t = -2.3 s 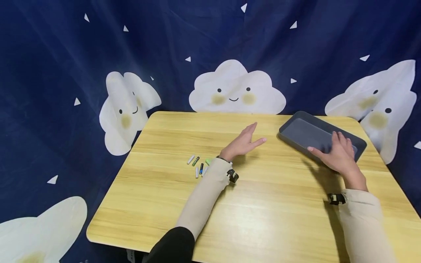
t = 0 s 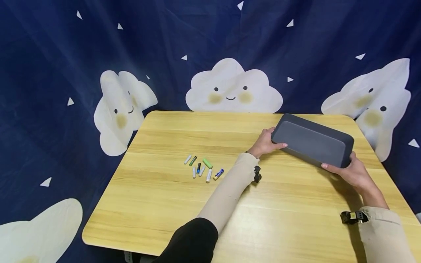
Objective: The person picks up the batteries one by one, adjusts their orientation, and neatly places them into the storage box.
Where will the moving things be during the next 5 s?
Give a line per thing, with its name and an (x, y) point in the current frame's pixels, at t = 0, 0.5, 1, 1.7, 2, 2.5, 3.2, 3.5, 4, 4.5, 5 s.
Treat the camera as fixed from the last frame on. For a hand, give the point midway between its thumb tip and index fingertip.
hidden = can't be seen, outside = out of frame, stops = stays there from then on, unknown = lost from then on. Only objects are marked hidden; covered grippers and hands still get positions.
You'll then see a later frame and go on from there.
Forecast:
dark gray storage box: (312, 142) (304, 141) (294, 140) (281, 140) (272, 139) (265, 139) (262, 139) stops
left hand: (282, 136) (275, 137) (265, 138) (251, 142) (244, 144) (238, 144) unknown
right hand: (336, 157) (330, 155) (321, 152) (307, 148) (296, 147) unknown

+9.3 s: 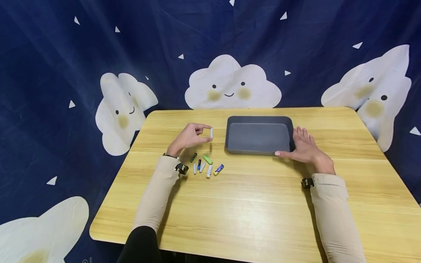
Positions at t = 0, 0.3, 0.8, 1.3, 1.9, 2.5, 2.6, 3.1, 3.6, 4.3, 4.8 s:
white battery: (212, 133) (215, 131) (222, 129) (230, 130) (232, 132) (232, 134) (233, 134) (231, 135) stops
left hand: (211, 134) (215, 132) (222, 129) (229, 131) (232, 133) (232, 136) (232, 136) (230, 136) (230, 137) (230, 137) (220, 127)

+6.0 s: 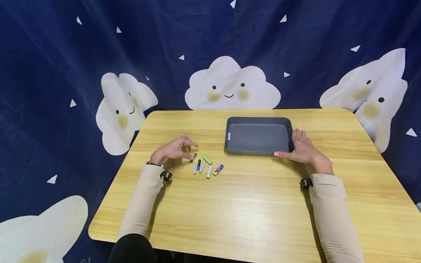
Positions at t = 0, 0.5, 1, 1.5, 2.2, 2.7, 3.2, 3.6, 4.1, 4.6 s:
dark green battery: (193, 158) (193, 158) (193, 157) (193, 156) (199, 146) (210, 137) (219, 134) (225, 133) (229, 133) (231, 136)
left hand: (194, 153) (192, 159) (192, 159) (192, 158) (199, 147) (210, 139) (219, 135) (224, 134) (229, 134) (232, 137)

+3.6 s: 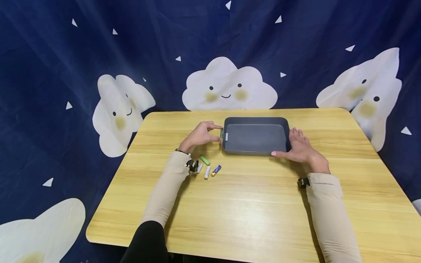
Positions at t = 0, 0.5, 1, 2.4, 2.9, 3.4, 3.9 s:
left hand: (221, 134) (227, 135) (229, 137) (230, 138) (229, 137) (218, 128) (199, 142)

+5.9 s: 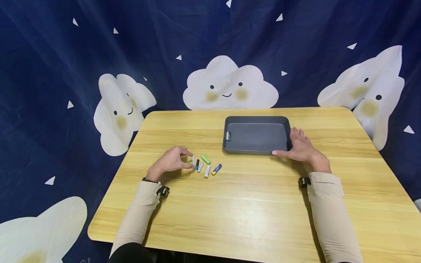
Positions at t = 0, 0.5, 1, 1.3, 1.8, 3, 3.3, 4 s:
pale blue-white battery: (193, 160) (200, 147) (210, 135) (218, 133) (227, 131) (232, 135) stops
left hand: (192, 163) (199, 149) (210, 137) (218, 134) (227, 132) (232, 137) stops

